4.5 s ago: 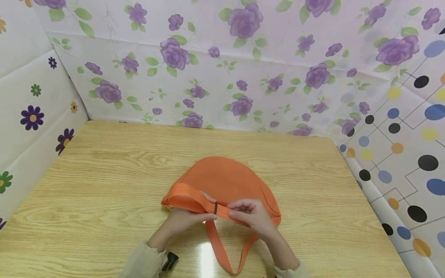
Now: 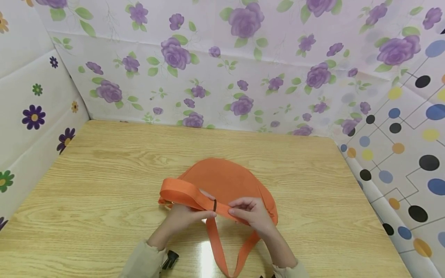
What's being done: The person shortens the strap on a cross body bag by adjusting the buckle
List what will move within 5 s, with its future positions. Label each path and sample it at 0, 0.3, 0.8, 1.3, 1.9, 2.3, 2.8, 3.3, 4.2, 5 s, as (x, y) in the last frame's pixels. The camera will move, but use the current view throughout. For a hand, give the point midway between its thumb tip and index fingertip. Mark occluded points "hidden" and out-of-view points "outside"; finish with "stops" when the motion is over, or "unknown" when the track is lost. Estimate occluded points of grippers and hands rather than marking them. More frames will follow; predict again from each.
right hand: (227, 207) (226, 207) (224, 206) (222, 205) (219, 204) (217, 204) (217, 204) (220, 205) (227, 209) (225, 208)

